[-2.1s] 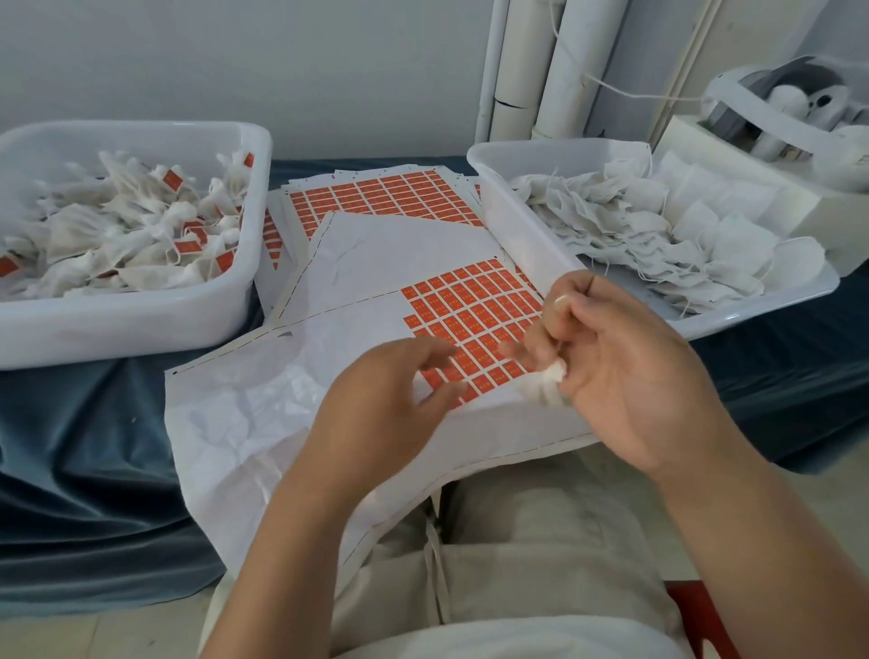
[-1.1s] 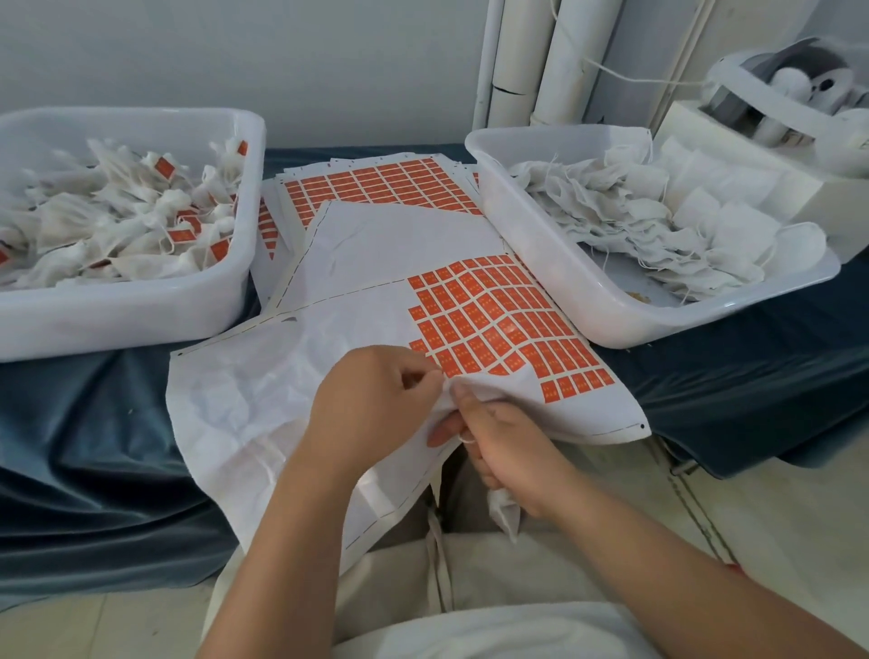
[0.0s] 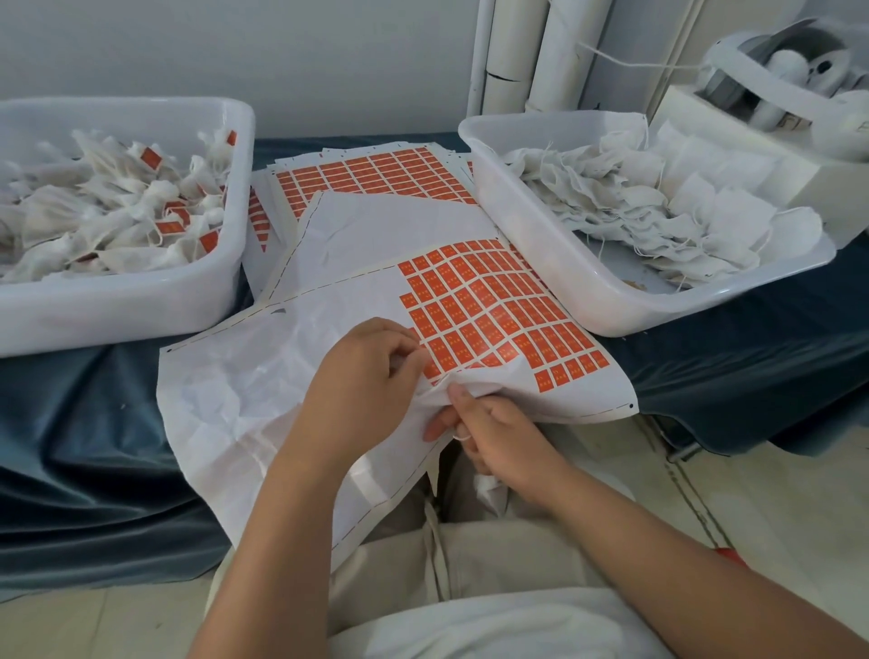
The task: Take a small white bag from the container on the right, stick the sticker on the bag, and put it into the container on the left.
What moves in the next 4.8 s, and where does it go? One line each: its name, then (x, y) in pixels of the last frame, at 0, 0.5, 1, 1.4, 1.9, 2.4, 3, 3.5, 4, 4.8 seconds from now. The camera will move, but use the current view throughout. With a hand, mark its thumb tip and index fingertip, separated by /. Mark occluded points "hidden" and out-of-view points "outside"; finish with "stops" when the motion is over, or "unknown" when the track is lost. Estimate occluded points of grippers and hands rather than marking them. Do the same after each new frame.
small white drawstring bag: (492, 493) (489, 494) (445, 503) (459, 437) (472, 441) (472, 443) (448, 449) (434, 455) (432, 438) (204, 101)
small orange sticker: hidden (429, 361) (390, 296) (455, 309) (490, 326) (507, 329) (508, 339) (509, 355) (482, 336) outside
left hand: (430, 354)/(421, 356) (419, 347)/(416, 360) (363, 294)/(380, 298) (425, 310)/(446, 322) (458, 311)/(473, 337) (474, 310)/(490, 340) (495, 312)/(499, 310) (497, 355)/(504, 357) (455, 327)/(485, 338) outside
right hand: (454, 391)/(435, 435) (449, 388)/(429, 439) (427, 421)/(390, 449) (454, 357)/(426, 321) (496, 296)/(500, 257) (509, 292)/(513, 265) (512, 294)/(517, 272) (505, 305)/(498, 276) (488, 318)/(479, 346) (482, 320)/(457, 338)

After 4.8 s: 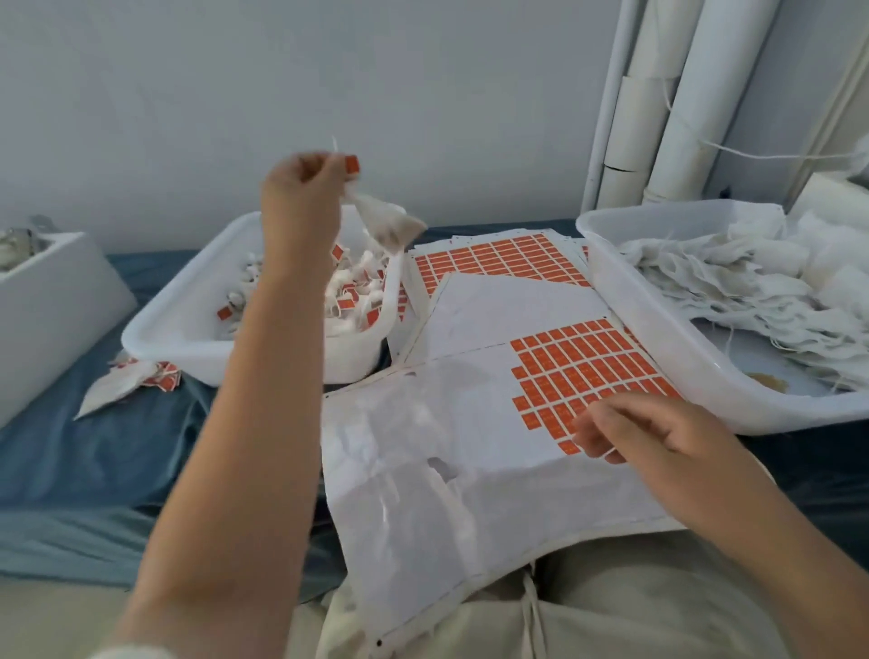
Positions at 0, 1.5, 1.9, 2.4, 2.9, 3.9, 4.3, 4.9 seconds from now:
small white drawstring bag: hidden hidden hidden hidden (742, 305) (560, 417) (593, 452) (565, 429)
left hand: (340, 168)/(356, 167) (555, 361)/(566, 396) (533, 365)/(547, 402) (543, 377)/(554, 414) (564, 391)/(570, 405) (585, 406)/(585, 419) (612, 435)/(630, 455) (576, 388)/(599, 386)
right hand: (595, 404)/(570, 417) (785, 362)/(794, 340) (804, 317)/(840, 334) (785, 316)/(783, 328) (801, 238)/(770, 266) (671, 377)/(714, 398) (694, 352)/(672, 378) (589, 425)/(581, 443)

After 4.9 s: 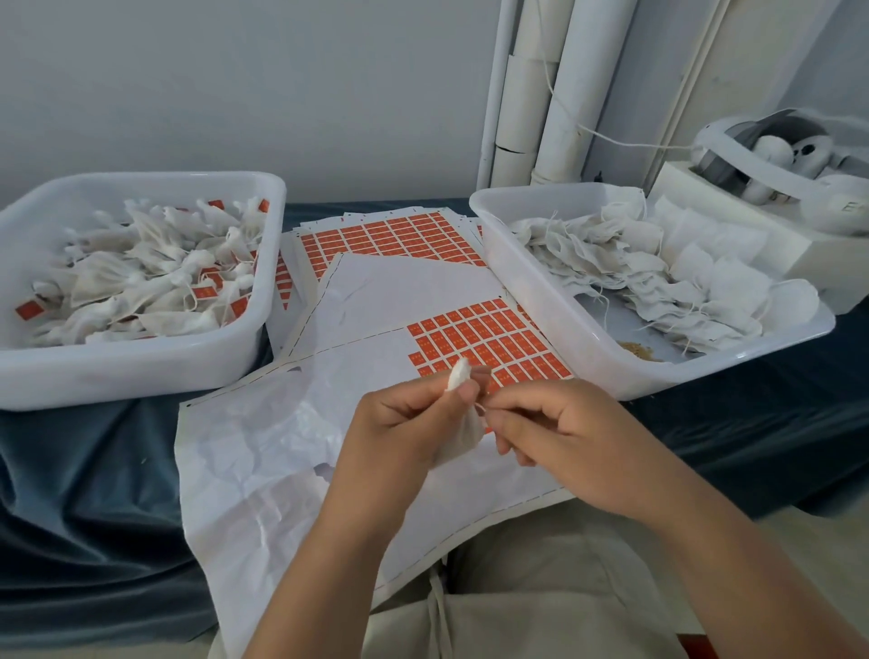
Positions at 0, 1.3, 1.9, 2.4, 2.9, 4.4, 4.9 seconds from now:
small white drawstring bag: (460, 421) (459, 456) (457, 464) (456, 477) (460, 484) (490, 452) (477, 449)
left hand: (469, 377)/(492, 372) (469, 399)/(510, 433) (477, 402)/(500, 446) (485, 412)/(491, 453) (496, 418)/(496, 458) (500, 399)/(501, 419) (482, 381)/(505, 406)
right hand: (485, 414)/(477, 434) (502, 406)/(488, 422) (506, 411)/(500, 425) (506, 426)/(479, 442) (506, 436)/(499, 446) (515, 425)/(515, 453) (539, 424)/(541, 438)

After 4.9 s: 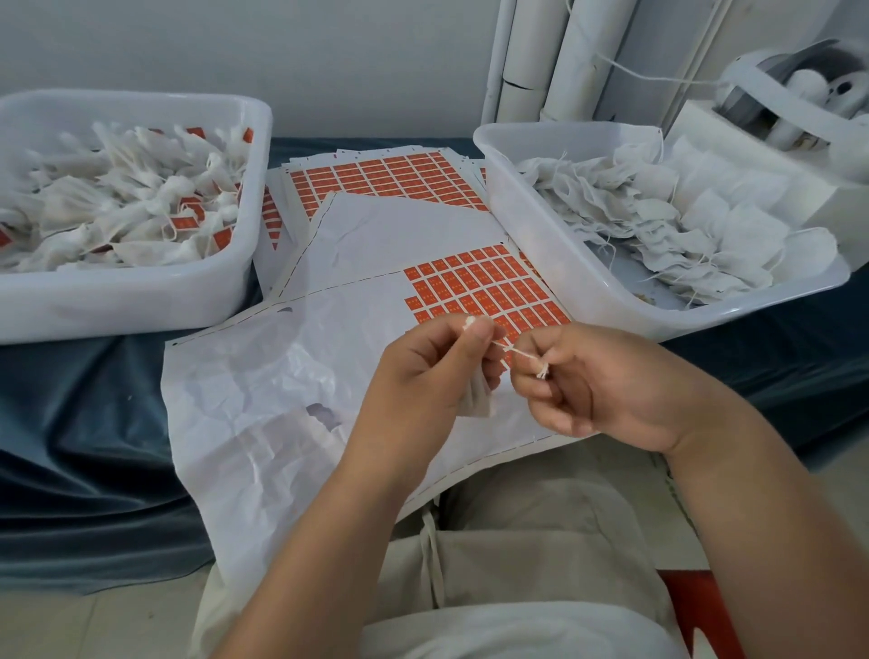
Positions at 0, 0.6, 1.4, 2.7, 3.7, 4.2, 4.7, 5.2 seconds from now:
small white drawstring bag: (475, 389) (475, 392) (531, 500) (483, 488) (496, 432) (496, 420) (490, 417) (481, 431)
small orange sticker: hidden hidden (456, 375) (410, 291) (496, 328) (513, 339) (520, 345) (530, 361)
left hand: (483, 319)/(506, 346) (480, 326)/(498, 358) (469, 373)/(464, 370) (392, 288)/(410, 292) (491, 334)/(515, 343) (481, 327)/(509, 336) (477, 329)/(499, 323) (521, 356)/(523, 341)
right hand: (541, 365)/(543, 378) (536, 331)/(565, 357) (458, 377)/(497, 436) (454, 407)/(479, 444) (506, 320)/(497, 307) (520, 303)/(513, 311) (530, 297)/(515, 303) (522, 306)/(508, 313)

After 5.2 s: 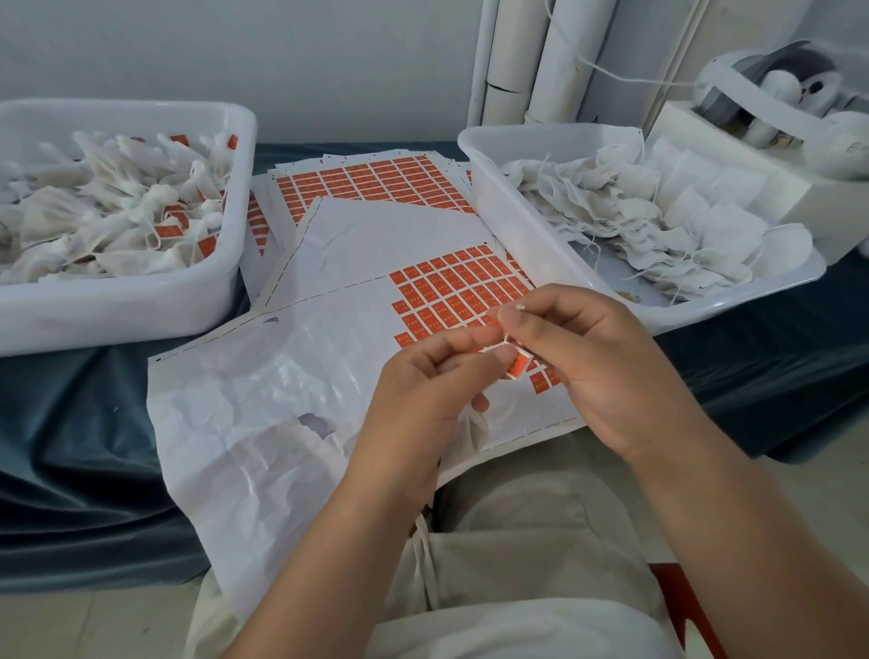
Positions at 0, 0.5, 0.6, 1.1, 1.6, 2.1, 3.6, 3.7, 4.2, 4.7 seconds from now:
small white drawstring bag: (468, 432) (449, 421) (449, 419) (372, 352) (145, 81) hidden hidden hidden hidden hidden
small white drawstring bag: hidden hidden hidden hidden hidden hidden (451, 346) (457, 376) (456, 392) (472, 367)
small orange sticker: (515, 361) (475, 345) (476, 337) (389, 276) hidden hidden hidden hidden hidden hidden
left hand: (507, 356)/(508, 341) (471, 333)/(488, 345) (460, 324)/(484, 341) (375, 266)/(389, 279) (114, 17)/(102, 22) (281, 139)/(305, 165) (500, 326)/(459, 266) (501, 318)/(501, 322) (472, 324)/(490, 362) (490, 370)/(490, 391)
right hand: (505, 307)/(493, 315) (471, 332)/(472, 355) (480, 328)/(478, 355) (498, 317)/(465, 359) (489, 338)/(468, 388) (694, 180)/(666, 197) (500, 286)/(492, 320) (497, 305)/(487, 337) (547, 311)/(568, 332) (579, 270)/(559, 303)

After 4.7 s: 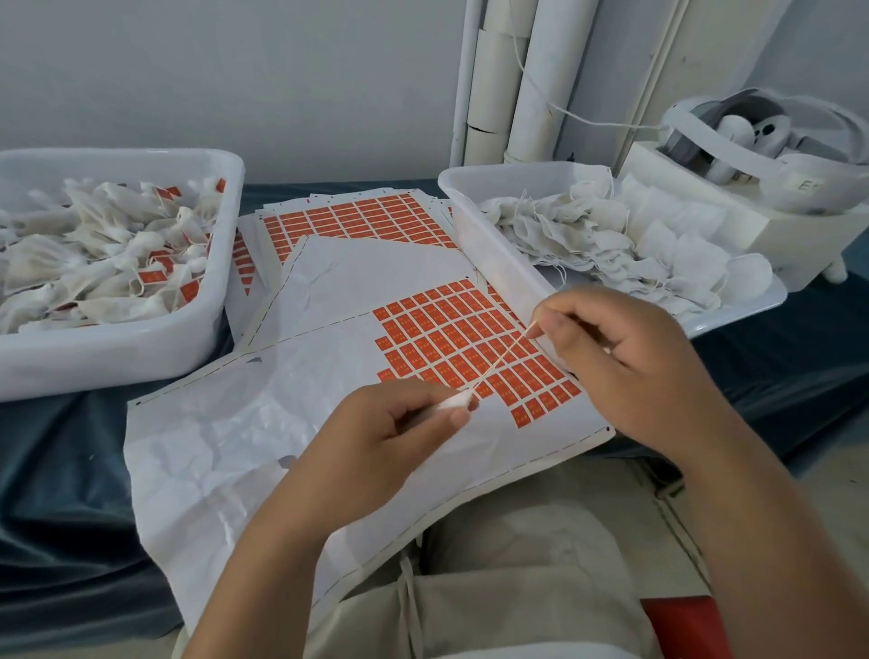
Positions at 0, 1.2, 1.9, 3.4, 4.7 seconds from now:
small white drawstring bag: (448, 408) (461, 441) (423, 432) (415, 450) (407, 445)
left hand: (465, 410)/(468, 430) (461, 430)/(458, 462) (436, 379)/(464, 421) (447, 382)/(453, 434) (432, 374)/(434, 424)
right hand: (547, 312)/(530, 343) (460, 421)/(471, 421) (462, 386)/(448, 398) (471, 394)/(460, 409) (458, 401)/(449, 422)

